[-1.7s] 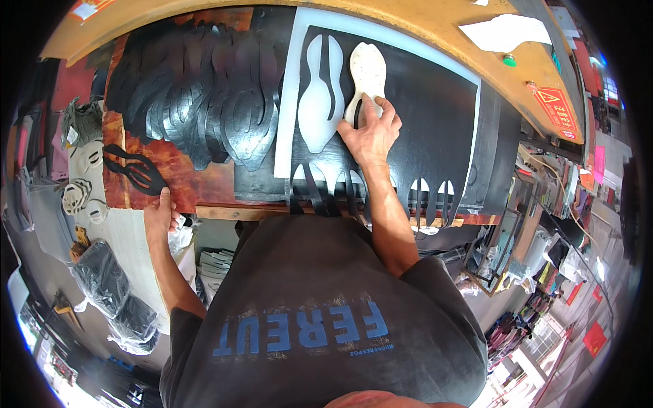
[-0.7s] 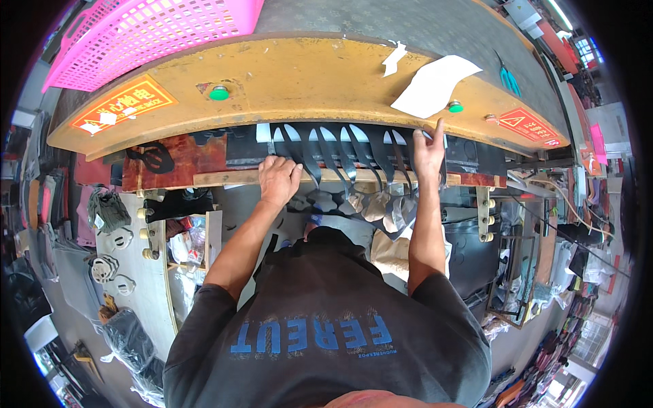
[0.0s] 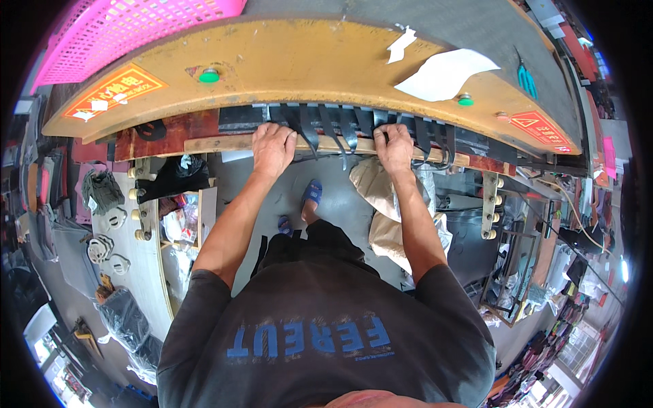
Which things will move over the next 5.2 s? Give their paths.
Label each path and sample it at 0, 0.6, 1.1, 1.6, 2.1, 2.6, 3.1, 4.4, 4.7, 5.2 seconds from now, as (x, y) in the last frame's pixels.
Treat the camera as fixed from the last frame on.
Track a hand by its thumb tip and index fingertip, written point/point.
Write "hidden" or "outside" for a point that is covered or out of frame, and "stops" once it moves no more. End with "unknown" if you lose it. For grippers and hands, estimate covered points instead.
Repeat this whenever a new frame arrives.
cream sole-shaped cutting die: (335, 110) (335, 110) (336, 141) (380, 161) (371, 162) (374, 158) (364, 162) hidden (354, 145) (358, 196)
wooden sliding press table: (311, 122) (298, 153) (293, 206) (293, 206) (293, 206) (293, 206) (293, 206) (301, 163) (297, 198) (287, 280)
black slotted cut-out piece: hidden hidden hidden (334, 198) (141, 240) (152, 242) (149, 274) stops
left hand: (294, 135)/(291, 135) (299, 182)/(296, 184) (325, 222)/(322, 222) (375, 236)/(362, 204) (155, 251)/(164, 243) (173, 255)/(184, 260) (249, 248)/(257, 251) (310, 184)/(302, 189) (316, 229)/(307, 235) (344, 260)/(337, 262)
right hand: (377, 131)/(380, 131) (371, 164)/(381, 151) (316, 180)/(332, 145) (370, 191)/(357, 164) (365, 187)/(361, 161) (363, 195)/(380, 165) (366, 193)/(391, 172) (373, 186)/(380, 174) (377, 212)/(387, 198) (343, 222)/(361, 183)

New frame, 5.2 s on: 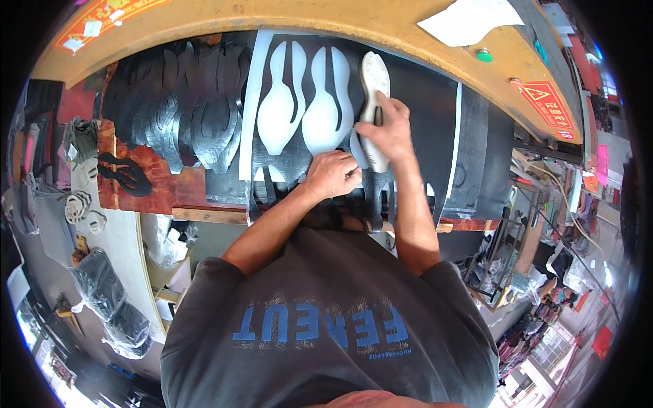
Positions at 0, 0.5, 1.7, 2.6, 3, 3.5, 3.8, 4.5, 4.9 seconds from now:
cream sole-shaped cutting die: (374, 107) (394, 131) (395, 121) (394, 117) (395, 118) (392, 106) (390, 75) stops
wooden sliding press table: (301, 153) (301, 153) (301, 153) (301, 153) (301, 153) (301, 153) (322, 102) (334, 67) (340, 73)
black slotted cut-out piece: hidden (363, 138) (305, 41) (126, 182) stops
left hand: (357, 169)/(349, 171) (385, 206)/(374, 178) (270, 23)/(270, 33) (156, 195)/(136, 191) (137, 190)/(121, 187) (184, 178)/(171, 164) (318, 144)/(319, 139) (327, 72)/(324, 70) (326, 70)/(324, 69)
right hand: (359, 127)/(378, 94) (396, 143)/(395, 118) (378, 153)/(394, 131) (375, 148)/(394, 127) (381, 149)/(398, 124) (374, 136)/(395, 115) (422, 107)/(436, 101) (447, 59)/(438, 65) (397, 87)/(400, 87)

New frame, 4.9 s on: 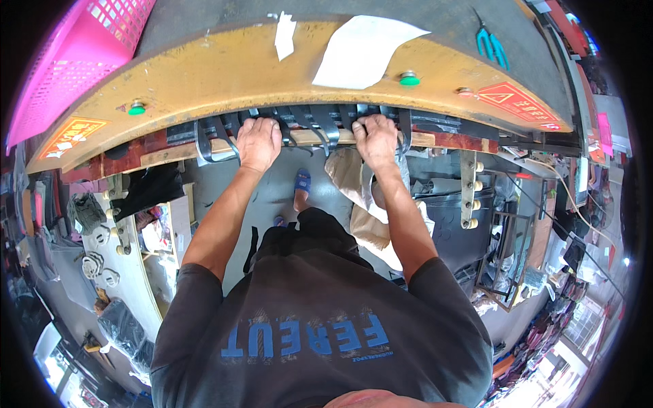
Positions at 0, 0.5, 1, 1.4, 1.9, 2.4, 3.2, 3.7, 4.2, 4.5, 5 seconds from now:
cream sole-shaped cutting die: (350, 108) (350, 108) (350, 122) (377, 170) (383, 175) (364, 154) (360, 174) stops
wooden sliding press table: (296, 120) (285, 140) (276, 233) stops
black slotted cut-out piece: hidden hidden hidden hidden (276, 185) (292, 197) (288, 199) (306, 199) (186, 241) (106, 271) (121, 255)
small black scrap strip: hidden hidden hidden hidden hidden hidden (315, 221) (324, 212) (332, 204) (356, 206) hidden
left hand: (275, 126)/(274, 126) (279, 165)/(278, 158) (344, 202)/(342, 198) (367, 250)/(357, 223) (252, 215)/(259, 222) (282, 239)/(288, 240) (286, 194)/(288, 189) (307, 201)/(306, 198) (190, 236)/(192, 234) (102, 269)/(105, 267) (115, 261)/(119, 260)
right hand: (356, 124)/(360, 122) (364, 159)/(371, 158) (331, 163)/(344, 130) (372, 191)/(377, 164) (386, 187)/(385, 167) (362, 188)/(373, 164) (323, 209)/(318, 206) (314, 190)/(313, 196) (337, 201)/(332, 197) (358, 210)/(352, 204) (399, 188)/(412, 172)

